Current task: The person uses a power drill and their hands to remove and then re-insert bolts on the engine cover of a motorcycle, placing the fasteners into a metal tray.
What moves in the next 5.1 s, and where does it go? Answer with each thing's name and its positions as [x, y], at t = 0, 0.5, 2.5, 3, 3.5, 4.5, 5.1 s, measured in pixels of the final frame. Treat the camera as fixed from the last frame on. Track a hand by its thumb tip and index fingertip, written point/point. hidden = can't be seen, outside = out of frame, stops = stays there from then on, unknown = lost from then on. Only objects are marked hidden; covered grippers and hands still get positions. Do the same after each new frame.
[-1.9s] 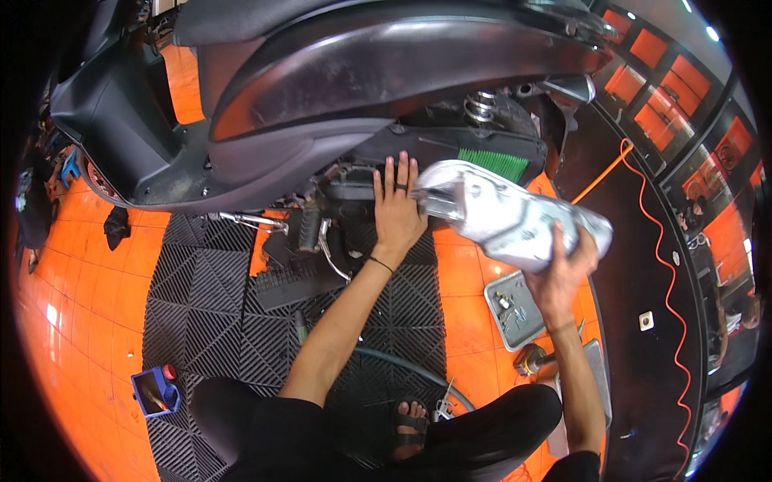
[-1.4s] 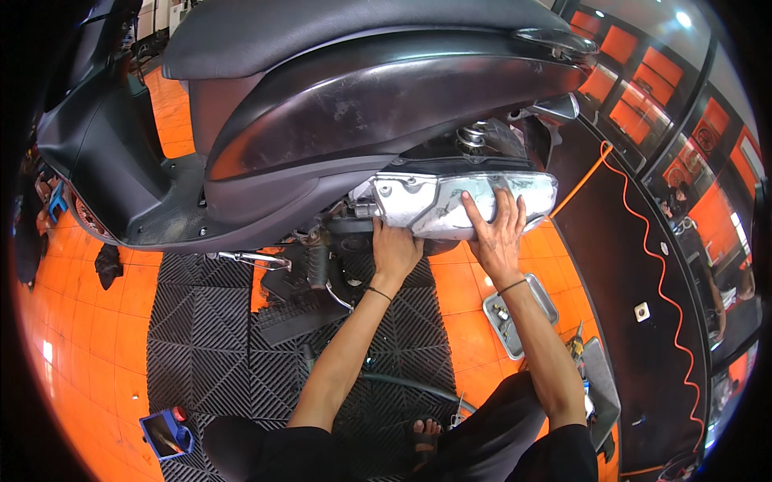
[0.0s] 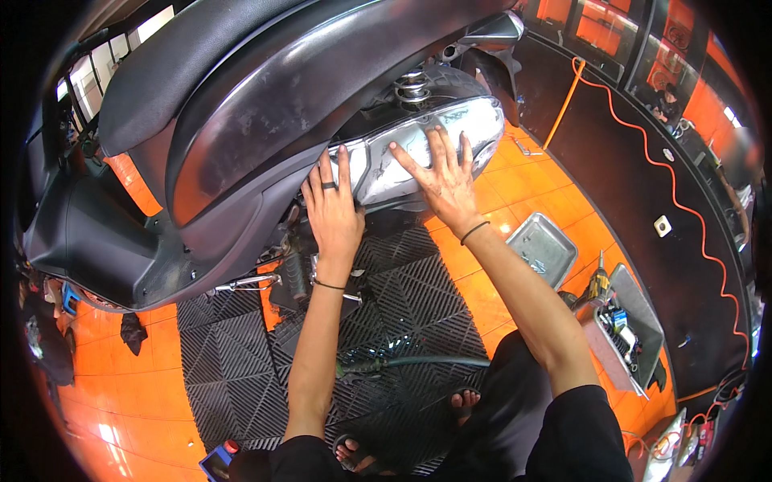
silver air filter cover: [410, 157] [413, 156] hidden [427, 158] [419, 151] [408, 148] [394, 156]
small dark screw: hidden hidden hidden hidden [535, 198] [487, 128] [430, 118]
right hand: [428, 171]/[392, 144] [428, 173]/[393, 147] [510, 175]/[515, 172] [504, 262]/[503, 257] [532, 203]/[533, 200] [503, 138]/[499, 128] [443, 120]/[435, 109]

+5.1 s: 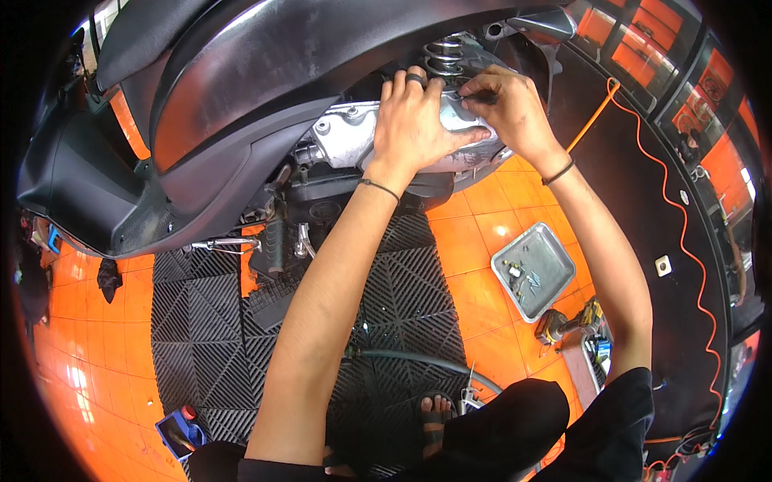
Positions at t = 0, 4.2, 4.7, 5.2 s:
long screwdriver bit: hidden [376, 409] [475, 359] [568, 288]
right hand: [473, 102]/[467, 87] [390, 410]/[385, 402] [543, 329]/[541, 323] [564, 304]/[563, 300]

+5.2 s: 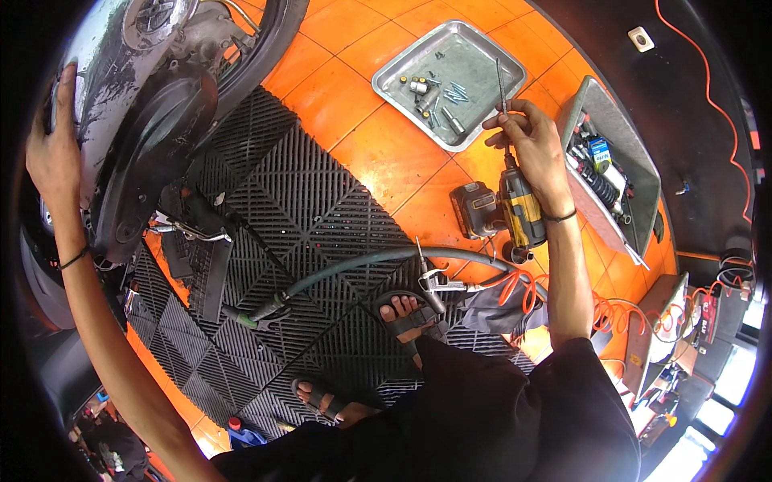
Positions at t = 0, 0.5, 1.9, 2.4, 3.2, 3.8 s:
yellow and black cordless impact driver: [516, 208] [516, 208] [136, 231] [100, 241] [59, 259] [89, 207]
long screwdriver bit: [501, 90] [492, 104] [93, 95] [77, 95] hidden [66, 90]
right hand: [505, 118]/[502, 110] [507, 131]/[497, 141] [210, 236]/[186, 149] [191, 237]/[154, 149] [157, 216]/[106, 130] [180, 222]/[151, 115]

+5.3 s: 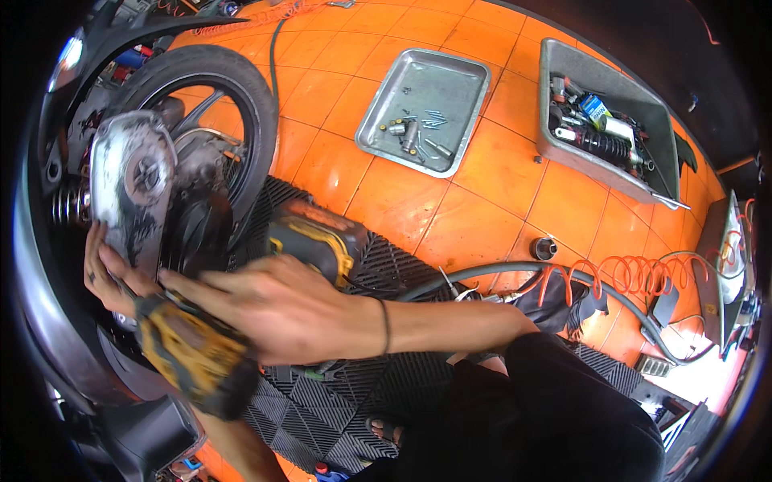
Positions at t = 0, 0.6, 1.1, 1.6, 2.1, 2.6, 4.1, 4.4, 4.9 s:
yellow and black cordless impact driver: [205, 349] [539, 212] [562, 218] [562, 220] [560, 223] [566, 224] [454, 325] [448, 324] [388, 321]
long screwdriver bit: hidden [531, 115] [560, 126] [559, 125] [559, 131] [563, 127] [343, 270] [341, 267] [295, 251]
handful of small dark screws: [407, 90] [407, 90] [407, 90] [407, 90] [394, 92] [387, 96] [267, 268] [269, 267] [255, 236]
left hand: [107, 240]/[103, 223] [382, 157]/[378, 151] [407, 149]/[398, 147] [397, 93]/[400, 103] [408, 95]/[403, 98] [382, 89]/[396, 95] [259, 245]/[279, 234] [263, 242]/[280, 235] [242, 224]/[266, 213]
right hand: [248, 336]/[181, 262] [509, 211]/[521, 194] [531, 198]/[531, 194] [532, 200]/[532, 196] [530, 204]/[532, 203] [534, 205]/[534, 204] [414, 345]/[419, 299] [414, 339]/[412, 295] [376, 313]/[359, 271]

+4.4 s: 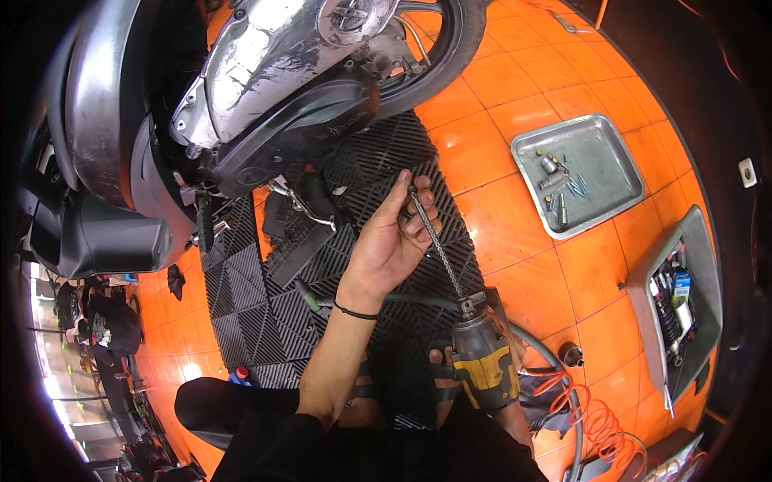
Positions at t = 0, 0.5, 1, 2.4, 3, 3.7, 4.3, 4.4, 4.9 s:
yellow and black cordless impact driver: [485, 361] [457, 330] [386, 241] [359, 227] [349, 220] [393, 219] [492, 332] stops
long screwdriver bit: [437, 246] [420, 204] [350, 111] [338, 120] [336, 115] [354, 106] [441, 225] [441, 227] [433, 235]
handful of small dark screws: [408, 207] [408, 166] hidden hidden hidden hidden [407, 204] [408, 204] [402, 191]
left hand: [402, 174]/[424, 181] [390, 139]/[419, 148] [322, 77]/[345, 61] [328, 75]/[333, 102] [328, 73]/[331, 97] [346, 126]/[372, 128] [397, 190]/[416, 193] [399, 191]/[417, 192] [393, 188]/[410, 184]
right hand: [447, 351]/[477, 316] [447, 313]/[468, 270] [390, 231]/[405, 177] [374, 214]/[385, 168] [378, 220]/[384, 151] [390, 247]/[413, 161] [459, 350]/[471, 297] [459, 352]/[470, 300] [465, 350]/[473, 300]

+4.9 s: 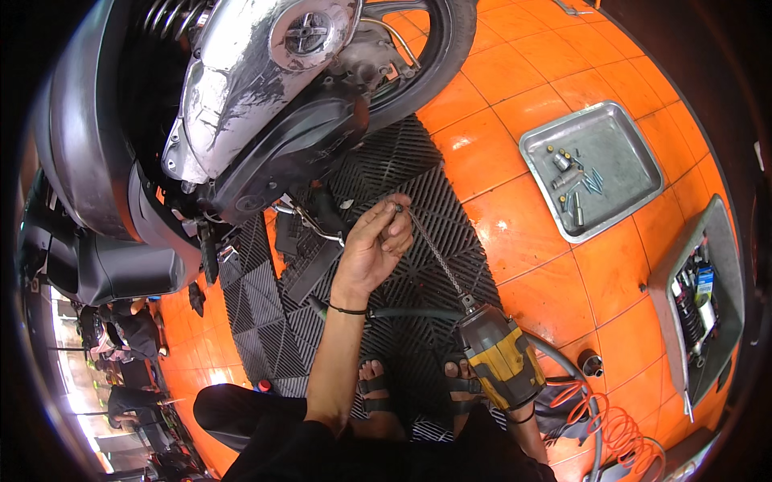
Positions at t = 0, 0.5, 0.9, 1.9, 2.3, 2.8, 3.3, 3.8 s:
yellow and black cordless impact driver: [501, 357] [489, 358] [472, 364] [481, 357] [482, 357] [469, 355] [521, 216] [512, 179]
long screwdriver bit: [435, 253] [421, 260] [411, 270] [416, 266] [416, 268] [420, 256] [403, 36] [388, 12]
handful of small dark screws: [396, 212] [382, 222] [377, 231] [377, 228] [376, 232] [397, 215] hidden hidden
left hand: [389, 207]/[407, 201] [381, 209]/[394, 218] [383, 221]/[389, 230] [383, 217]/[393, 226] [384, 221]/[392, 231] [391, 199]/[404, 210] [360, 5]/outside outside
right hand: [471, 372]/[480, 319] [478, 358]/[462, 332] [454, 371]/[461, 322] [485, 343]/[461, 326] [465, 354]/[464, 327] [457, 353]/[471, 310] [483, 266]/[516, 189] [467, 222]/[497, 135]

